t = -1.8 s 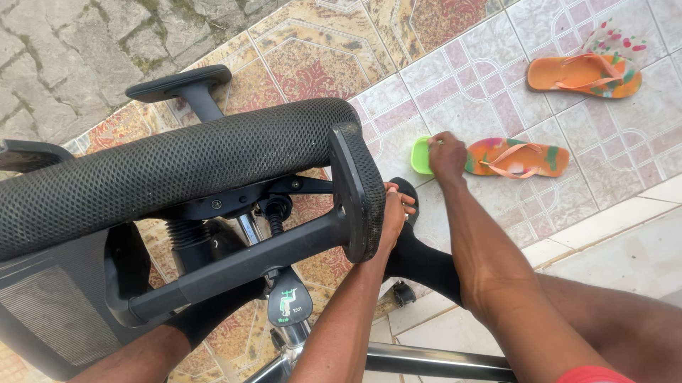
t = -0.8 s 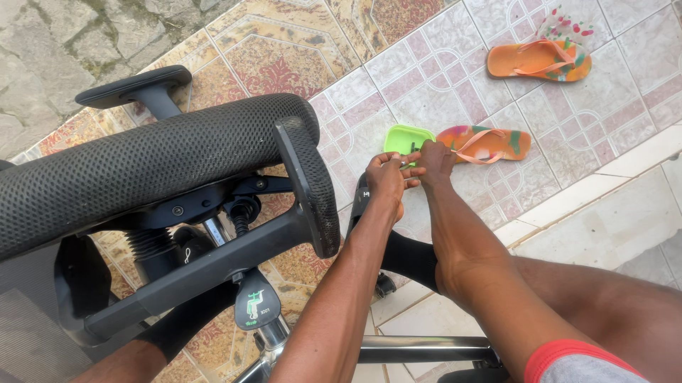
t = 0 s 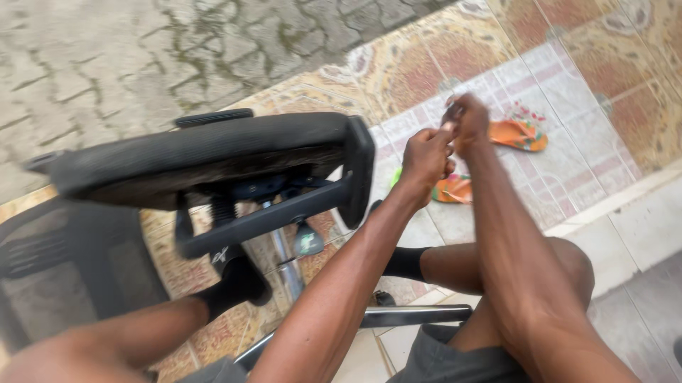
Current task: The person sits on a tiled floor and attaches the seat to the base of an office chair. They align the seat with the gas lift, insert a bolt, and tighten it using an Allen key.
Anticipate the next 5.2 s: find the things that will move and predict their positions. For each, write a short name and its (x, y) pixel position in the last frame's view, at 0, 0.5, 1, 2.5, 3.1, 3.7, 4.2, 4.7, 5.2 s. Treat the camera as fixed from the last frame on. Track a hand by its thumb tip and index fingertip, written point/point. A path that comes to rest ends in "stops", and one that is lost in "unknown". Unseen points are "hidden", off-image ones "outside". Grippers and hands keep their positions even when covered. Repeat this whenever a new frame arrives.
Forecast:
black chair armrest: (290, 212) (290, 212) (290, 212) (374, 54) (215, 20) (239, 19) (240, 20) (229, 31) (252, 102)
silver Allen key: (449, 127) (283, 166) (211, 207) hidden hidden hidden hidden hidden hidden
left hand: (451, 127)/(452, 142) (255, 139)/(301, 163) (189, 183)/(220, 219) (343, 182)/(314, 180) (289, 137)/(262, 130) (284, 86)/(271, 104) (289, 77)/(273, 99) (284, 67)/(265, 100) (263, 131)/(250, 147)
right hand: (456, 98)/(451, 102) (269, 170)/(280, 182) (253, 201)/(267, 188) (356, 159)/(340, 153) (213, 24)/(232, 37) (296, 98)/(322, 140) (271, 174)/(299, 163) (286, 155)/(296, 141) (284, 101)/(305, 132)

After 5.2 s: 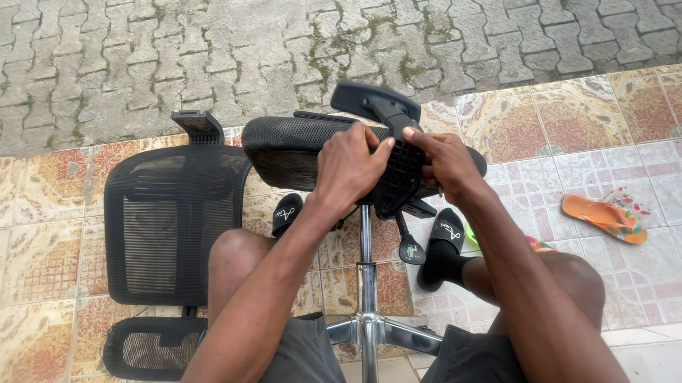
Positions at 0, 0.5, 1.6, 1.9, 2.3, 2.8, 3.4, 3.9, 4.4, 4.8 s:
black chair armrest: (394, 122) (408, 144) (411, 139) (411, 139) (411, 139) (411, 139) (405, 145) (403, 149) (370, 104) (378, 103)
silver Allen key: hidden hidden (366, 200) (370, 203) (368, 202) (407, 180) hidden hidden hidden hidden
small dark bolt: hidden hidden (363, 204) (373, 206) (371, 204) hidden hidden hidden hidden (402, 186)
left hand: (389, 143)/(372, 153) (405, 177)/(394, 182) (365, 184)/(384, 184) (367, 189)/(381, 188) (366, 187)/(379, 184) (380, 167)/(369, 189) (386, 153)/(372, 178) (398, 179)/(393, 181) (386, 186)/(372, 170) (392, 187)/(373, 165)
right hand: (408, 130)/(411, 154) (412, 110)/(432, 146) (413, 231)/(415, 235) (371, 211)/(374, 207) (366, 202)/(371, 199) (421, 177)/(419, 189) (446, 156)/(458, 158) (420, 148)/(417, 158) (386, 171)/(405, 149) (403, 183)/(406, 179)

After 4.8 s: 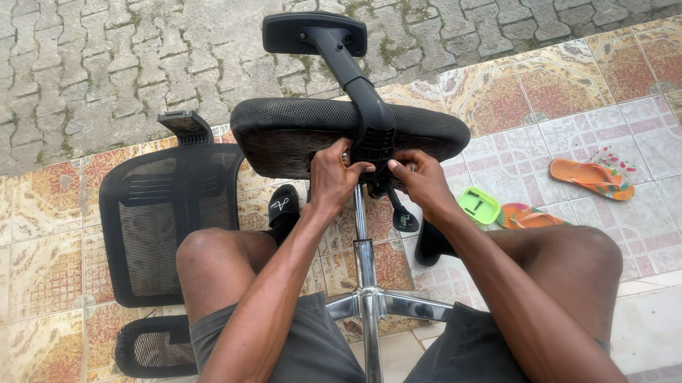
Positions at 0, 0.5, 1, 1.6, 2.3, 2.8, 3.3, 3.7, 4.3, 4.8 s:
black chair armrest: (357, 85) (356, 68) (367, 70) (385, 71) (348, 66) (313, 70) stops
black mesh chair seat on chrome base: (346, 131) (346, 131) (346, 131) (346, 131) (341, 131) (330, 130) (325, 139) stops
silver Allen key: hidden hidden hidden hidden hidden hidden (378, 169) (366, 165) (366, 166) (356, 156)
small dark bolt: (388, 165) (371, 160) hidden hidden hidden (351, 159) (337, 171) stops
left hand: (378, 166)/(358, 147) (363, 157)/(350, 152) (361, 158)/(354, 149) (390, 163)/(363, 146) (366, 156)/(328, 123) (349, 158)/(307, 126) (346, 163)/(311, 121) (339, 148)/(311, 127) stops
right hand: (389, 162)/(392, 158) (378, 156)/(383, 155) (384, 161)/(385, 162) (391, 162)/(393, 160) (374, 147)/(383, 152) (359, 149)/(367, 157) (367, 178)/(364, 167) (361, 157)/(351, 158) (358, 163)/(356, 156) (356, 159)/(358, 151)

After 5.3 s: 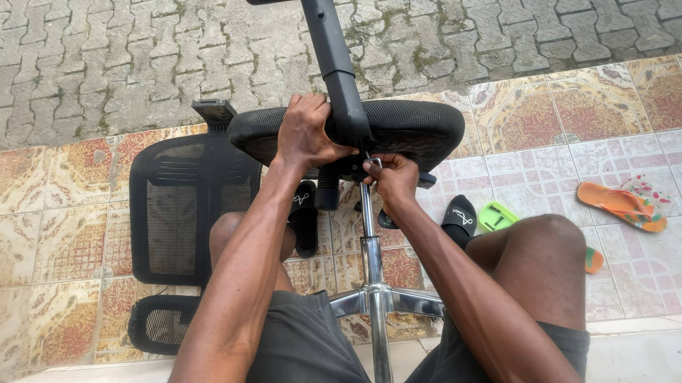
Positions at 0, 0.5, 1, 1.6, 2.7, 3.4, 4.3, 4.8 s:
black chair armrest: (337, 66) (336, 67) (338, 94) (360, 116) (349, 59) (331, 59) (386, 62) (416, 61)
black mesh chair seat on chrome base: (346, 133) (348, 134) (347, 135) (349, 132) (352, 134) (352, 136) (359, 136) (375, 132)
silver Allen key: (373, 161) (363, 168) (365, 177) (397, 131) hidden (361, 162) (435, 161) hidden
left hand: (365, 145)/(329, 125) (365, 155)/(329, 125) (360, 152)/(330, 124) (353, 142)/(341, 110) (363, 90)/(355, 92) (353, 87)/(342, 85) (400, 92)/(386, 100) (426, 91)/(412, 99)
right hand: (366, 166)/(372, 161) (357, 169)/(356, 168) (356, 176)/(356, 177) (390, 123)/(379, 131) (355, 172)/(350, 165) (359, 160)/(356, 166) (436, 159)/(430, 159) (419, 165)/(426, 157)

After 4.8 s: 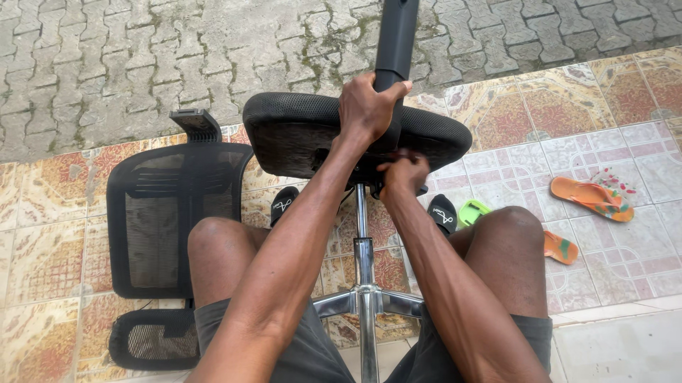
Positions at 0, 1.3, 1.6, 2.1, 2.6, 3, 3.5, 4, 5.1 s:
black chair armrest: (393, 60) (335, 55) (331, 55) (331, 52) (330, 51) (333, 50) (333, 53) (338, 60) (335, 65)
black mesh chair seat on chrome base: (357, 131) (333, 128) stops
silver Allen key: hidden (368, 155) (359, 155) (354, 158) (357, 156) (356, 155) (362, 154) hidden hidden
left hand: (404, 88)/(391, 97) (354, 73)/(346, 85) (350, 70)/(345, 84) (348, 71)/(346, 88) (348, 69)/(345, 90) (351, 69)/(347, 89) (348, 69)/(345, 90) (357, 104)/(338, 106) (345, 126)/(331, 126)
right hand: (402, 162)/(408, 154) (361, 156)/(357, 162) (341, 154)/(341, 157) (337, 155)/(339, 157) (342, 152)/(342, 154) (340, 154)/(342, 156) (345, 146)/(346, 150) (344, 162)/(351, 160) (352, 160)/(358, 156)

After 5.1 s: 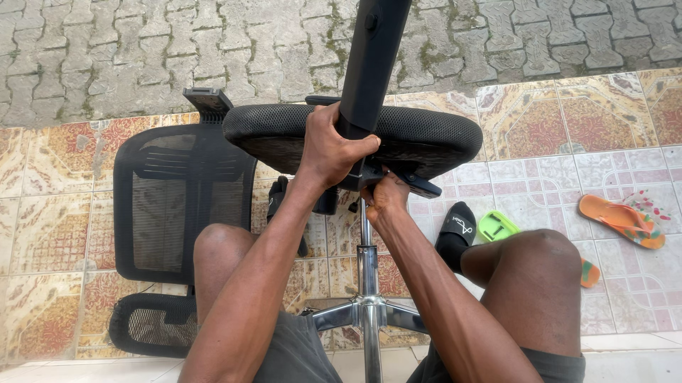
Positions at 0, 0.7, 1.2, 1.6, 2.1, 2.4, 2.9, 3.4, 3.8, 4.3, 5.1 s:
right hand: (373, 169)/(380, 167) (368, 174)/(373, 167) (368, 170)/(370, 168) (363, 173)/(366, 173) (363, 177)/(367, 172) (367, 172)/(369, 173) (366, 169)/(369, 171) (377, 160)/(376, 164) (363, 171)/(369, 167) (369, 168)/(376, 169) (368, 166)/(370, 160)

